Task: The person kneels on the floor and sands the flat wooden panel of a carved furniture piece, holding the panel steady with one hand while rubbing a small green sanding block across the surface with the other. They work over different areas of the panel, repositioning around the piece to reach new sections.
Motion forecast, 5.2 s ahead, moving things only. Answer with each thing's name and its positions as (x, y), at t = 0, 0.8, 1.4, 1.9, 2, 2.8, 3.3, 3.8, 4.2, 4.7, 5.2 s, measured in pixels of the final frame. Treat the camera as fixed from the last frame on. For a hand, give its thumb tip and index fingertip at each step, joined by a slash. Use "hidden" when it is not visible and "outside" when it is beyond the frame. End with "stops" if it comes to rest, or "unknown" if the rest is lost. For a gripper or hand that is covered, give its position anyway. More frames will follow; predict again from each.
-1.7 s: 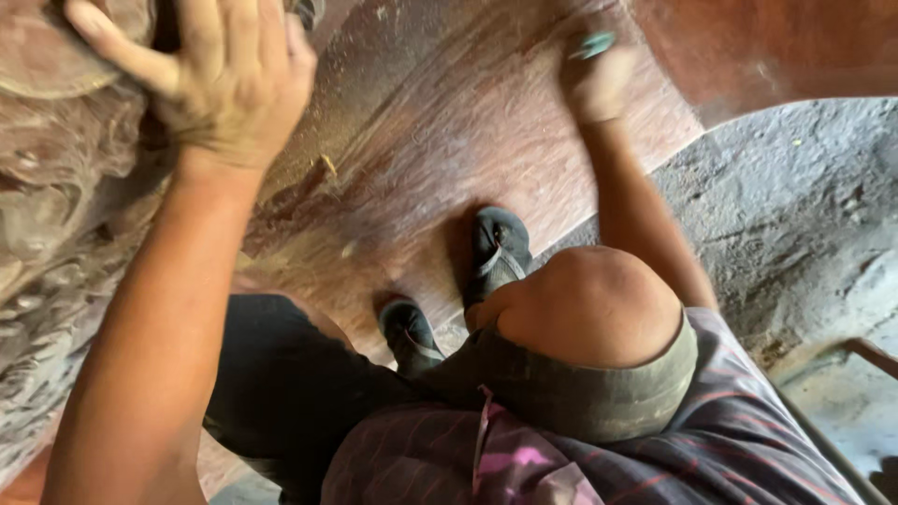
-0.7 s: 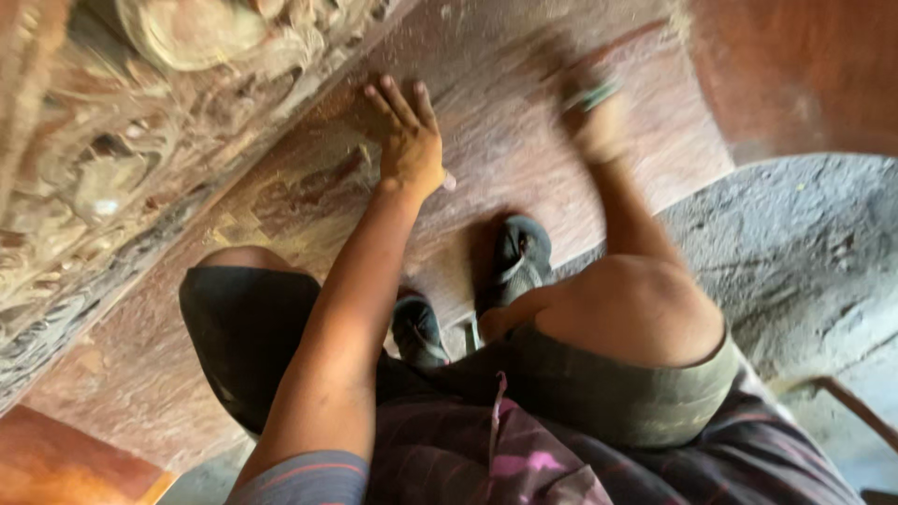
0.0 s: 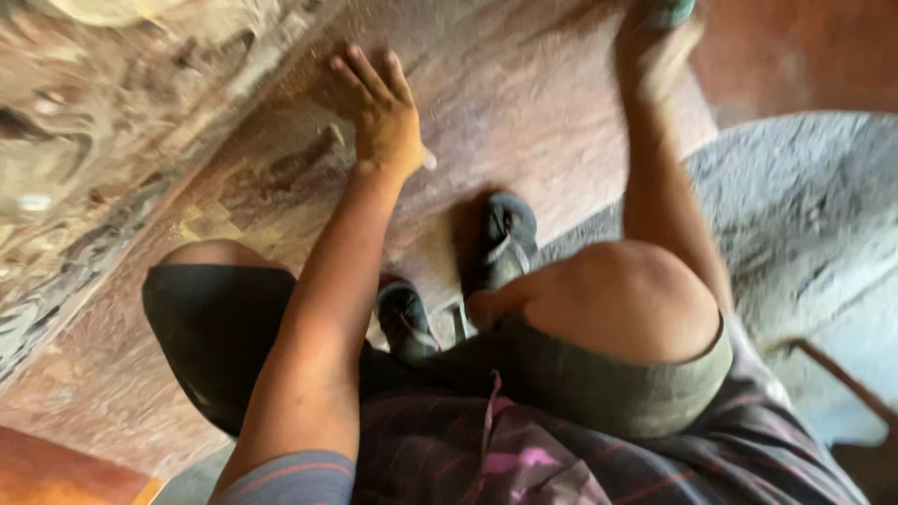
small green-handled sanding tool: (669, 13) outside (616, 34) (616, 34) (471, 122) (563, 43) (449, 131) (437, 138) (439, 160) (538, 79) (658, 3)
left hand: (436, 146)/(386, 34) (434, 157)/(384, 42) (434, 160)/(382, 49) (430, 163)/(383, 57) (421, 149)/(383, 43) (394, 151)/(369, 50) (401, 164)/(369, 51) (402, 157)/(370, 51) (403, 163)/(372, 52) (404, 169)/(369, 53) (452, 125)/(386, 26)
right hand: (627, 7)/(618, 1) (624, 2)/(622, 1) (596, 23)/(592, 21) (554, 55)/(551, 42) (469, 104)/(462, 95) (501, 58)/(496, 55) (448, 101)/(445, 103) (447, 121)/(442, 117) (444, 134)/(435, 124) (539, 35)/(539, 38) outside/(646, 2)

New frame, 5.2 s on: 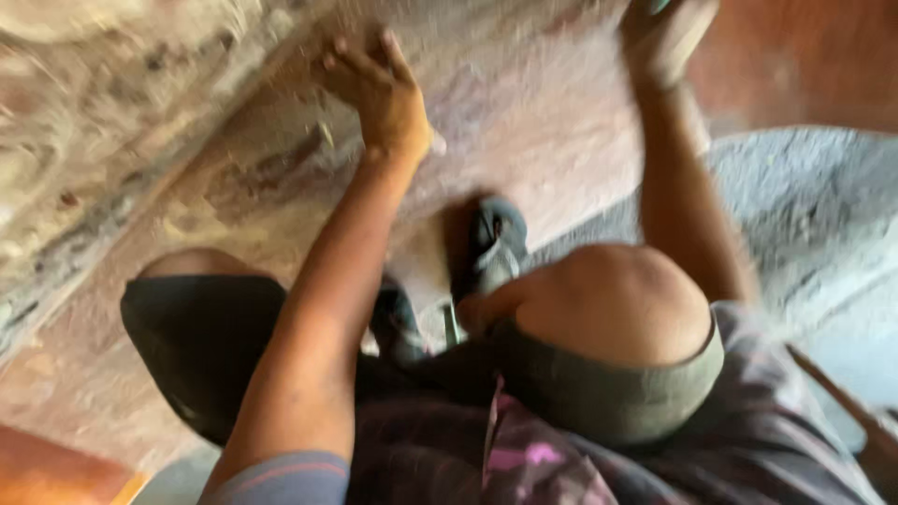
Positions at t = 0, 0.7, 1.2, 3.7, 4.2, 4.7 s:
small green-handled sanding tool: (655, 6) (622, 45) (699, 36) hidden hidden (604, 53)
left hand: (445, 124)/(378, 22) (438, 125)/(377, 26) (447, 134)/(382, 29) (431, 118)/(374, 31) (434, 129)/(373, 28) (424, 112)/(372, 22)
right hand: outside/(643, 5) (584, 33)/(581, 33) (655, 11)/(650, 14) unknown

